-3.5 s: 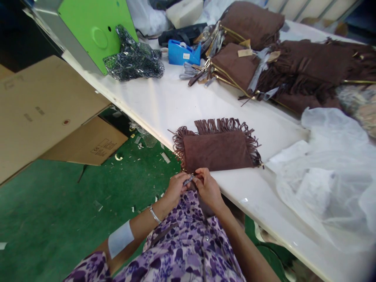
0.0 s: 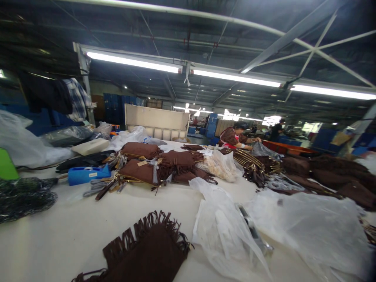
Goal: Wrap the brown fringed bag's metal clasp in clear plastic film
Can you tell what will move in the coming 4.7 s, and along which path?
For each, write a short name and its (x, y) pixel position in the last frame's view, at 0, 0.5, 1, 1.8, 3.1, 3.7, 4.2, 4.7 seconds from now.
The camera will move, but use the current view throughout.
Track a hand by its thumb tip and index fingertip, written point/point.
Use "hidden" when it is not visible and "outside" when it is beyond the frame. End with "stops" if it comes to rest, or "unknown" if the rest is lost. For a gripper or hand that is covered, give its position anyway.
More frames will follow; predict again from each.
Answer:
brown fringed bag: hidden hidden outside (142, 270) (143, 227) (146, 227) stops

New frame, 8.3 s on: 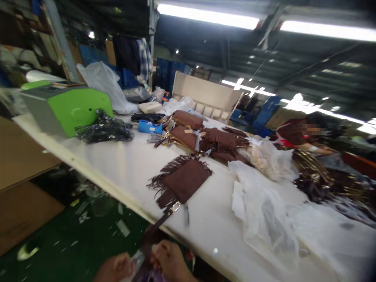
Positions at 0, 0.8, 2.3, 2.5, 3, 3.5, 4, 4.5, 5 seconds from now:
translucent plastic film strip: (137, 261) (119, 278) outside (126, 280) (133, 268) (138, 261) (130, 274) (133, 275) (134, 273)
left hand: (139, 260)/(130, 272) (133, 258)/(131, 267) (138, 262)/(138, 269) (139, 262)/(140, 268) (140, 259)/(142, 265) (143, 255)/(145, 259) (141, 261)/(136, 267) (145, 261)/(139, 265) (148, 260)/(141, 265)
right hand: (154, 244)/(155, 254) (154, 225)/(157, 232) (159, 231)/(164, 239) (159, 231)/(163, 238) (160, 234)/(165, 242) (162, 234)/(167, 241) (162, 232)/(166, 240) (161, 229)/(163, 235) (162, 228)/(164, 235)

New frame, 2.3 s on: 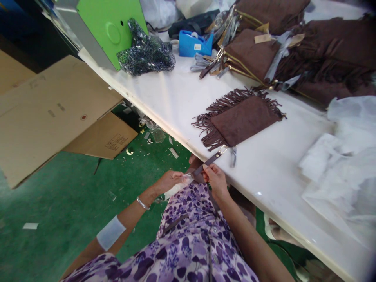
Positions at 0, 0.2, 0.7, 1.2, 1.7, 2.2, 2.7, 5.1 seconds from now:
brown fringed bag: (243, 120) (243, 120) (244, 119) (245, 119) (245, 120) (245, 120) (245, 120) (236, 133)
translucent plastic film strip: (178, 186) (179, 186) (183, 181) (187, 179) (182, 183) (184, 185) (185, 185) hidden
left hand: (187, 180)/(187, 183) (188, 180)/(188, 183) (188, 178)/(190, 181) (190, 177)/(192, 179) (189, 179)/(185, 181) (192, 181)/(187, 181) (195, 181)/(189, 181) (212, 155)/(208, 155)
right hand: (204, 165)/(208, 171) (204, 165)/(207, 171) (205, 167)/(209, 174) (207, 168)/(211, 174) (207, 167)/(210, 173) (206, 164)/(207, 169) (207, 164)/(208, 169) (229, 168)/(227, 157)

